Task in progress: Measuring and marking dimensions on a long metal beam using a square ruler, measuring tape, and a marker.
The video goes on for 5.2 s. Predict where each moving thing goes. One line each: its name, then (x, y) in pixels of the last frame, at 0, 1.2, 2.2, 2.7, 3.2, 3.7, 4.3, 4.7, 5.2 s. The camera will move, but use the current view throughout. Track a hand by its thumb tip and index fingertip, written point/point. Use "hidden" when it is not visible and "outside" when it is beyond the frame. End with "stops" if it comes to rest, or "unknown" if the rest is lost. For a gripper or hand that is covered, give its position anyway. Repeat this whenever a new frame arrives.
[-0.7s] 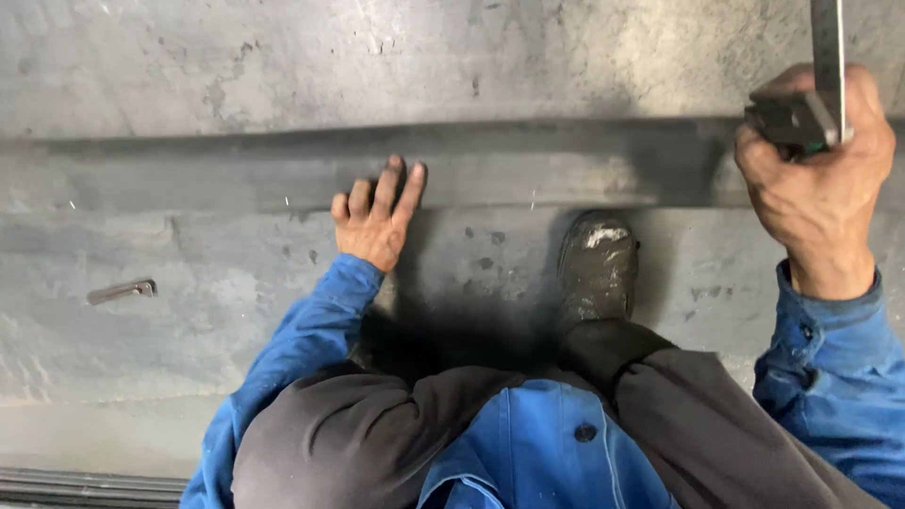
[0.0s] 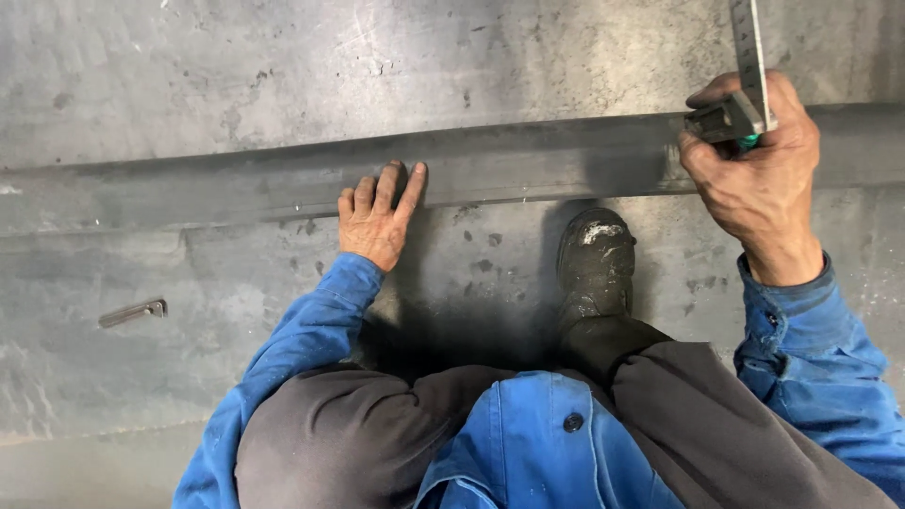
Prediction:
steel square ruler with green marker: (749, 85) (741, 83) (735, 82) (721, 79) (715, 78) (700, 78) (696, 68) (688, 69) (567, 95)
left hand: (393, 201)/(419, 166) (406, 209)/(412, 170) (407, 206)/(414, 173) (407, 206)/(413, 172) (407, 206)/(413, 174) (413, 211)/(413, 172) (413, 208)/(414, 169) (438, 212)/(415, 163) (448, 200)/(412, 118)
right hand: (692, 136)/(702, 103) (693, 150)/(704, 113) (683, 147)/(693, 113) (675, 147)/(684, 114) (672, 149)/(679, 113) (668, 152)/(674, 116) (664, 146)/(668, 110) (658, 144)/(663, 108) (636, 121)/(630, 112)

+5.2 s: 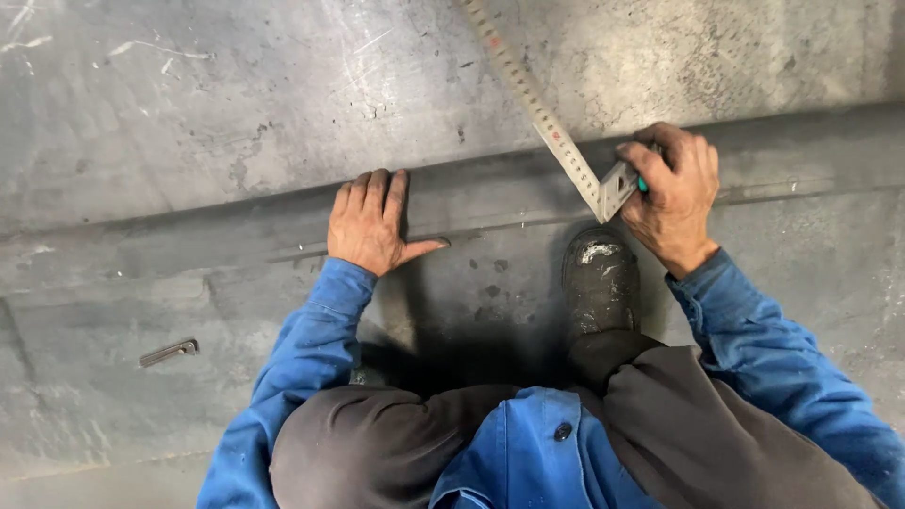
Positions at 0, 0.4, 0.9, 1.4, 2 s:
steel square ruler with green marker: (554, 134) (554, 64) (580, 134) (576, 90) (523, 90)
long dark metal beam: (462, 197) (455, 183) (465, 179) (466, 175) (462, 167)
left hand: (446, 242)/(403, 168) (432, 199)/(393, 148) (427, 175)/(394, 147) (425, 149)/(403, 135) (426, 138)/(390, 126)
right hand: (627, 157)/(619, 150) (634, 103)/(621, 89) (668, 164)/(661, 141) (598, 215)/(577, 183) (587, 208)/(555, 182)

